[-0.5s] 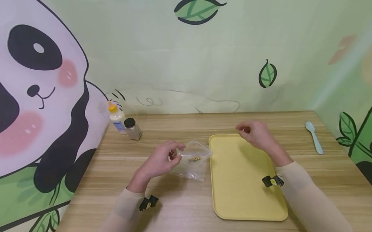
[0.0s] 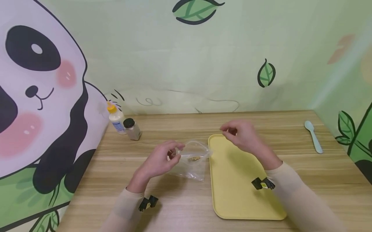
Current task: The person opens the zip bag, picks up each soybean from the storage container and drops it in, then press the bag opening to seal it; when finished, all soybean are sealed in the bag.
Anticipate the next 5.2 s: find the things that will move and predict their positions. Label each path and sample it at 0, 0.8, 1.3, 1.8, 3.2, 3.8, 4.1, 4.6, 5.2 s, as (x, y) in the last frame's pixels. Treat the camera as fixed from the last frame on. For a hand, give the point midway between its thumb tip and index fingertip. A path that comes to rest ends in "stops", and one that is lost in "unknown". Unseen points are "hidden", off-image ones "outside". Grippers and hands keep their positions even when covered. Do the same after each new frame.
clear zip bag with soybeans: (191, 161) (190, 161) (189, 161) (190, 161) (190, 154) (190, 147) (198, 146) (208, 142) (209, 142)
left hand: (181, 150) (180, 148) (180, 148) (180, 148) (175, 142) (171, 133) (176, 130) (183, 124) (182, 120)
right hand: (218, 131) (193, 143) (190, 146) (200, 139) (206, 140) (212, 128) (219, 122) (230, 115) (231, 108)

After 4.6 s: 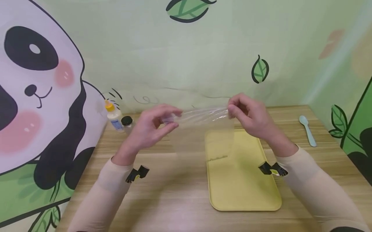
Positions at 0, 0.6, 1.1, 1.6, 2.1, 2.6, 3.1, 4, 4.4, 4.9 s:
clear zip bag with soybeans: (202, 137) (203, 137) (203, 134) (197, 140) (196, 139) (202, 139) (206, 134) (184, 162) (177, 184) (171, 196)
left hand: (178, 120) (177, 116) (182, 112) (206, 114) (209, 114) (195, 115) (179, 117) (147, 136) (135, 163) (133, 169)
right hand: (223, 110) (224, 104) (221, 108) (213, 113) (215, 113) (221, 110) (228, 108) (214, 131) (209, 157) (201, 165)

